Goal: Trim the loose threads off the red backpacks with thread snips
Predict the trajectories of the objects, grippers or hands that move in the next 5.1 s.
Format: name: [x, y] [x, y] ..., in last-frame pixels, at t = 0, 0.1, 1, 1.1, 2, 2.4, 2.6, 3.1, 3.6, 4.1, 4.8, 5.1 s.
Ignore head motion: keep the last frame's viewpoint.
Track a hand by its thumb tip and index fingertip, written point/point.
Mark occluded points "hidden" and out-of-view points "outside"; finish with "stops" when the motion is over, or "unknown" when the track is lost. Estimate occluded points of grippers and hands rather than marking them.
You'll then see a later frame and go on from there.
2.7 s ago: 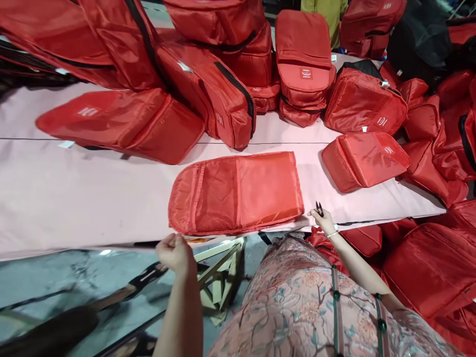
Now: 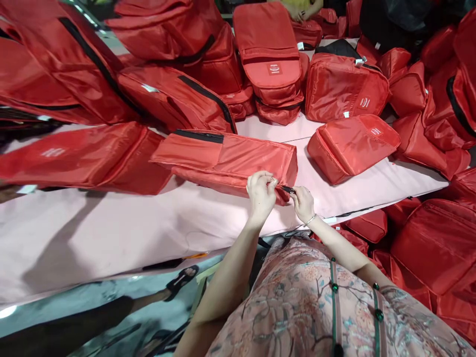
black thread snips: [289, 189] [287, 187] [288, 181] [287, 182] [289, 181] [289, 181] [289, 181] [289, 181] [288, 182] [280, 183] [293, 183] [284, 186]
left hand: [274, 181]/[275, 183] [275, 179]/[276, 181] [276, 175]/[277, 177] [276, 175]/[277, 177] [267, 171]/[278, 179] [267, 171]/[277, 180] [267, 171]/[277, 180] [268, 171]/[277, 181] [272, 176]/[275, 178] [275, 186]/[266, 182] [275, 184]/[273, 183] [271, 183]/[272, 184]
right hand: [291, 193]/[288, 191] [290, 191]/[288, 189] [292, 185]/[289, 184] [290, 185]/[287, 184] [292, 185]/[291, 184] [293, 185]/[291, 183] [292, 185]/[291, 184] [292, 185]/[290, 183] [288, 183]/[286, 187] [286, 172]/[286, 187] [294, 184]/[291, 182] [289, 188]/[284, 188]

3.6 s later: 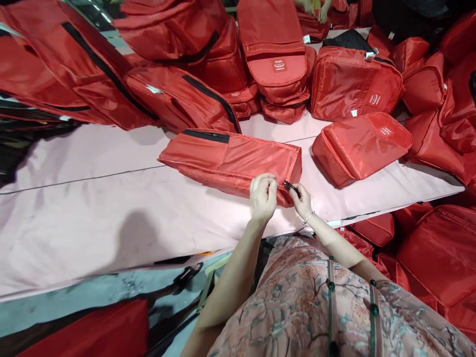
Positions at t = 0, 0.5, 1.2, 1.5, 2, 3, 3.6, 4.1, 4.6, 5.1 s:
red backpack with white logo: [234, 164] [232, 166] [231, 167] [233, 166] [236, 167] [221, 184] [265, 186] [246, 203] [255, 202] [261, 202]
black thread snips: [291, 187] [283, 188] [297, 188] [287, 191] [284, 190] [287, 195] [345, 180] [328, 161] [228, 221] [232, 236]
left hand: [274, 183]/[277, 185] [277, 193]/[268, 189] [278, 191]/[276, 189] [273, 189]/[274, 190] [274, 188]/[274, 188] [213, 204]/[222, 197] [192, 200]/[194, 196] [179, 219]/[185, 225] unknown
right hand: [291, 189]/[289, 192] [290, 177]/[289, 192] [297, 190]/[294, 188] [292, 194]/[287, 193] [288, 193]/[285, 192] [275, 197]/[286, 200] [336, 182]/[340, 185] [316, 162]/[316, 158] [230, 228]/[233, 226] [237, 236]/[237, 233]

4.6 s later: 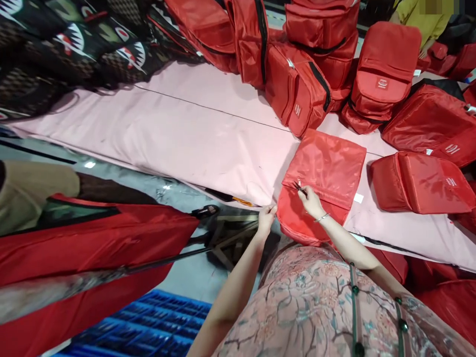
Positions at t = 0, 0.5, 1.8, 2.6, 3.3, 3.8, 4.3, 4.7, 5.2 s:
black thread snips: [300, 187] [289, 201] [318, 202] [315, 200] [316, 197] [315, 198] [315, 197] [316, 193] [319, 203]
right hand: [300, 193]/[300, 193] [293, 203]/[293, 201] [321, 206]/[322, 202] [320, 202]/[319, 200] [321, 200]/[318, 196] [320, 199]/[318, 196] [317, 200]/[317, 196] [315, 182]/[312, 192] [322, 207]/[322, 204]

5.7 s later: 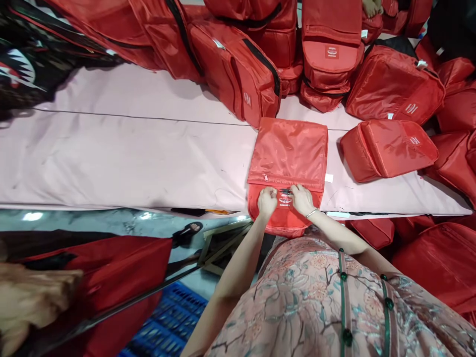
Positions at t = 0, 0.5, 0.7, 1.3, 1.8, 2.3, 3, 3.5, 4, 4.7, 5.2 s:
black thread snips: [286, 191] [287, 190] [286, 190] [287, 182] [288, 193] [286, 194] [339, 211] [328, 202] [331, 203] [326, 210] [325, 218]
left hand: [273, 193]/[276, 194] [266, 200]/[264, 193] [266, 202]/[264, 195] [272, 198]/[271, 192] [276, 192]/[277, 192] [280, 193]/[279, 193] [320, 198]/[319, 195] [314, 196]/[316, 198] [306, 193]/[305, 198] [315, 217]/[313, 218] [312, 216]/[312, 217]
right hand: [290, 194]/[290, 191] [294, 192]/[290, 189] [294, 193]/[288, 188] [287, 185]/[287, 185] [292, 198]/[292, 193] [289, 196]/[287, 194] [340, 214]/[339, 213] [332, 207]/[330, 204] [331, 206]/[331, 206] [318, 212]/[321, 216] [327, 221]/[328, 216]

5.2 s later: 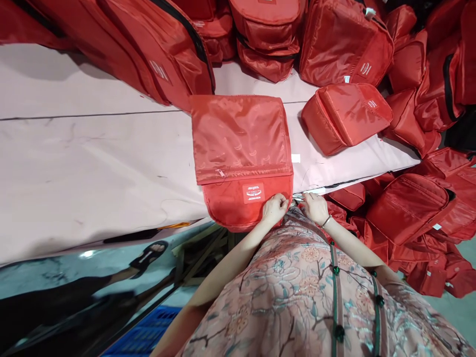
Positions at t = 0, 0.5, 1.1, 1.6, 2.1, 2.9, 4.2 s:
black thread snips: [299, 200] [296, 200] [292, 206] [291, 208] [294, 204] [298, 184] [292, 187]
left hand: [286, 202]/[286, 203] [286, 203]/[286, 203] [282, 203]/[281, 204] [272, 207]/[275, 205] [282, 207]/[283, 209] [285, 185]/[284, 187] [284, 186]/[284, 187]
right hand: [302, 203]/[302, 198] [301, 200]/[300, 199] [295, 210]/[296, 206] [286, 212]/[290, 210] [290, 203]/[292, 208] [289, 188]/[289, 187] [292, 191]/[295, 187]

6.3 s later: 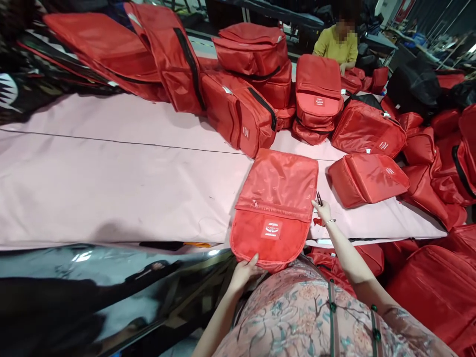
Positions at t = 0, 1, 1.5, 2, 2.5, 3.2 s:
red backpack with white logo: [275, 206] [245, 195] [244, 194] [245, 194] [246, 194] [249, 195]
black thread snips: hidden [305, 215] [307, 217] [298, 215] [310, 215] [297, 221]
left hand: [260, 256]/[257, 267] [283, 215]/[280, 204] [292, 215]/[292, 214] [291, 215]/[293, 216] [293, 220]/[292, 220] [288, 219]/[289, 221]

